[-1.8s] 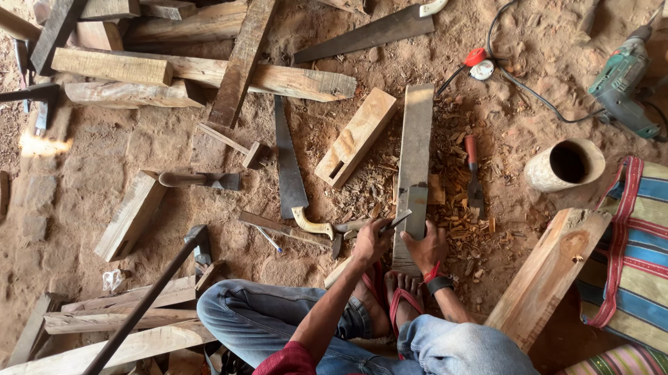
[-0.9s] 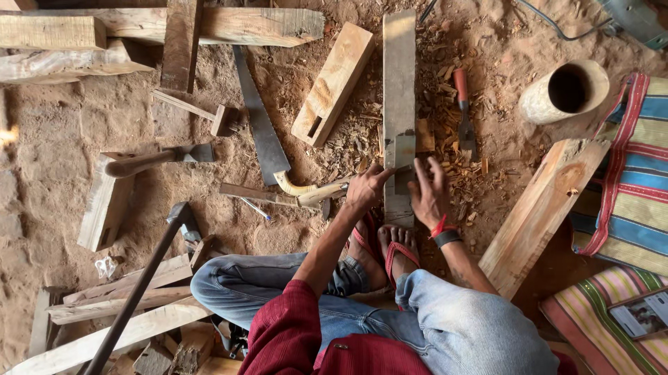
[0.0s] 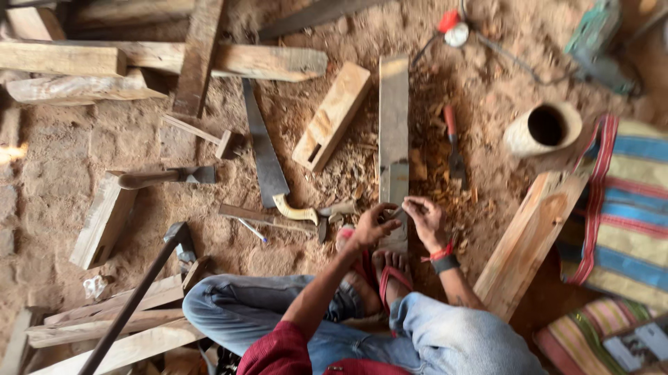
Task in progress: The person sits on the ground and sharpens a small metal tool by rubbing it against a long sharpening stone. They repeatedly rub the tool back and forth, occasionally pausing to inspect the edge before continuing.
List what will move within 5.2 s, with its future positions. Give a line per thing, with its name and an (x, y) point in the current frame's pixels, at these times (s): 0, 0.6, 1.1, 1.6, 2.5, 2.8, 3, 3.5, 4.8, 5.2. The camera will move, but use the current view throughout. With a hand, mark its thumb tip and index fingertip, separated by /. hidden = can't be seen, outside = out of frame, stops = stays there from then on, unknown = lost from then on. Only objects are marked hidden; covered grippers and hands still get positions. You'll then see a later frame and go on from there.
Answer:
chisel with pale wooden handle: (369, 234) (348, 221) (342, 191) (343, 199) (345, 213) (342, 172) (344, 213) (343, 209) (345, 190) (345, 212)
left hand: (397, 223)/(394, 209) (392, 194)/(397, 192) (386, 189)/(384, 188) (380, 196)/(390, 186) (381, 219)/(392, 209) (383, 179)/(392, 168) (381, 212)/(395, 201) (380, 213)/(392, 205) (384, 190)/(389, 182) (386, 215)/(396, 207)
right hand: (407, 205)/(408, 201) (420, 211)/(423, 203) (391, 203)/(398, 181) (380, 218)/(391, 188) (377, 243)/(390, 207) (382, 202)/(391, 170) (378, 241)/(391, 204) (378, 239)/(391, 204) (380, 212)/(390, 177) (374, 204)/(389, 167)

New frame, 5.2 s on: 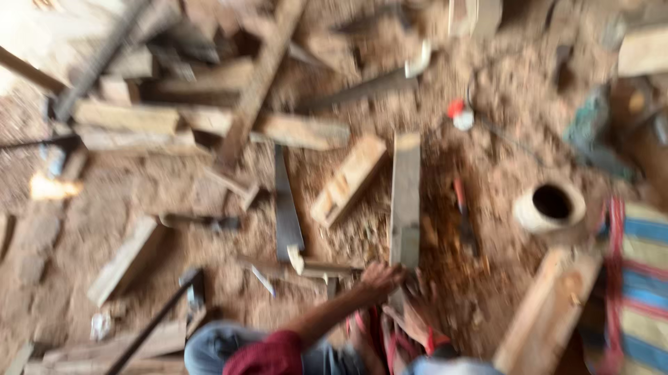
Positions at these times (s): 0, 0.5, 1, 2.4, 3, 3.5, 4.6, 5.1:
chisel with pale wooden handle: (355, 271) (358, 271) (362, 273) (363, 248) (363, 266) (365, 262) (363, 271) (364, 270)
left hand: (396, 278)/(406, 271) (398, 279)/(406, 268) (396, 276)/(410, 266) (396, 255)/(409, 245) (405, 272)/(413, 266) (403, 268)/(412, 260) (403, 275)/(417, 269) (400, 276)/(413, 267)
right hand: (384, 265)/(400, 229) (385, 310)/(403, 272) (388, 314)/(399, 277) (391, 279)/(405, 246) (389, 304)/(406, 269) (389, 297)/(405, 262) (386, 307)/(406, 269) (387, 307)/(406, 271)

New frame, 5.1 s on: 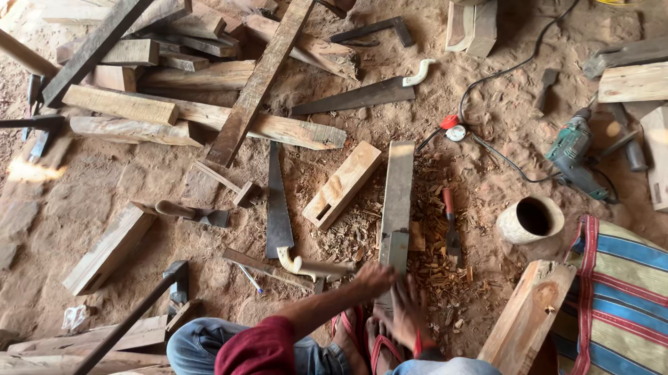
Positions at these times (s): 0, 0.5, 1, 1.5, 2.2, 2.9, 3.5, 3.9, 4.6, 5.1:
chisel with pale wooden handle: (353, 272) (353, 270) (355, 265) (355, 260) (353, 268) (357, 240) (355, 242) (354, 240) (354, 254) (358, 244)
left hand: (387, 279)/(400, 271) (390, 279)/(402, 268) (392, 272)/(402, 264) (390, 268)/(399, 259) (391, 276)/(402, 266) (396, 246)/(400, 240) (395, 248)/(398, 245) (391, 248)/(398, 240) (385, 259)/(398, 251) (392, 258)/(401, 247)
right hand: (374, 309)/(394, 274) (375, 306)/(394, 269) (376, 301)/(395, 267) (378, 294)/(395, 261) (377, 302)/(393, 267) (382, 274)/(397, 239) (381, 273)/(397, 241) (378, 271)/(395, 238) (378, 282)/(395, 248) (379, 276)/(397, 242)

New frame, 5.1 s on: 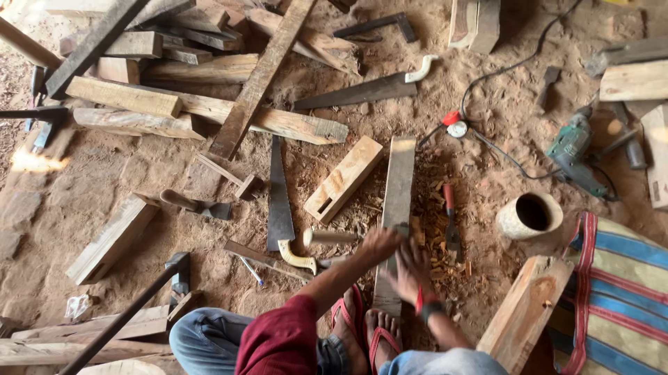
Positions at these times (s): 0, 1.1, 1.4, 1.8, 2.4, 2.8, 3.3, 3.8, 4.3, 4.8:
chisel with pale wooden handle: (358, 237) (357, 243) (355, 240) (353, 260) (355, 246) (354, 261) stops
left hand: (391, 252)/(401, 241) (390, 254)/(400, 243) (389, 248)/(400, 237) (398, 266)/(399, 260) (391, 257)/(399, 247) (395, 269)/(399, 262) (390, 270)/(398, 263) (397, 270)/(399, 266) (391, 270)/(401, 261) (391, 265)/(398, 259)
right hand: (379, 269)/(397, 236) (377, 276)/(394, 242) (378, 269)/(395, 238) (375, 302)/(396, 265) (379, 282)/(395, 250) (374, 299)/(396, 263) (376, 297)/(396, 265) (372, 298)/(395, 261) (376, 299)/(397, 265) (377, 293)/(396, 260)

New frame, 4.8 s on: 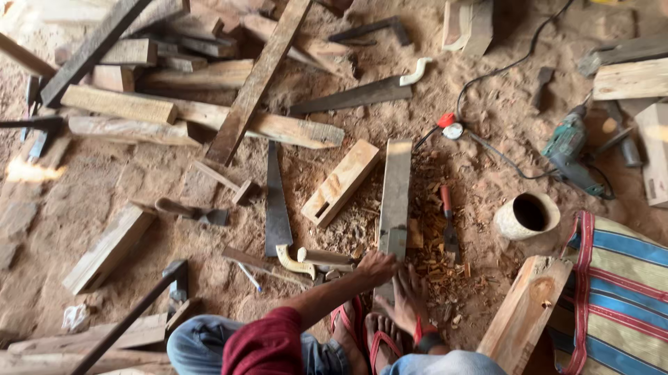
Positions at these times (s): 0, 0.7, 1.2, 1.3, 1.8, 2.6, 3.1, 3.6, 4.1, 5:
chisel with pale wooden handle: (354, 261) (369, 270) (374, 294) (375, 294) (374, 299) (378, 303) (382, 303) (391, 304) (393, 302) (391, 274)
left hand: (390, 268)/(397, 262) (391, 254)/(392, 260) (390, 268)/(395, 269) (389, 268)/(396, 267) (388, 271)/(392, 276) (396, 274)/(401, 278) (398, 279)/(402, 291) (407, 285)/(411, 299) (408, 278)/(410, 290) (414, 265)/(414, 270)
right hand: (376, 297)/(395, 263) (404, 254)/(400, 246) (401, 272)/(400, 263) (398, 272)/(397, 262) (395, 273)/(395, 263) (409, 265)/(411, 252) (493, 206)/(495, 200) (520, 208)/(520, 204) (522, 215)/(523, 211) (524, 196)/(526, 194)

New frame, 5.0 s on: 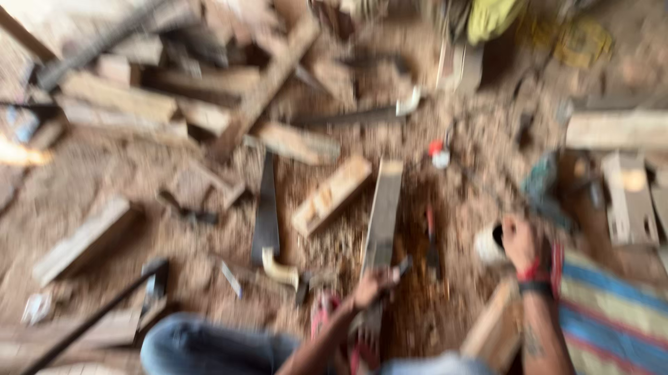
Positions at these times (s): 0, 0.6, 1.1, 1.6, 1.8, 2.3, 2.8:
chisel with pale wooden handle: (376, 289) (407, 276) (389, 264) (369, 261) (359, 261) (353, 305) (352, 306)
left hand: (399, 281)/(398, 286) (444, 275)/(433, 277) (421, 259)/(415, 266) (412, 255)/(402, 259) (406, 251)/(398, 258) (374, 264)/(380, 279) (368, 272)/(375, 289)
right hand: (503, 224)/(504, 223) (320, 278)/(323, 247) (317, 269)/(322, 249) (314, 278)/(319, 247) (361, 240)/(358, 227) (392, 258)/(385, 252) (384, 266)/(378, 260)

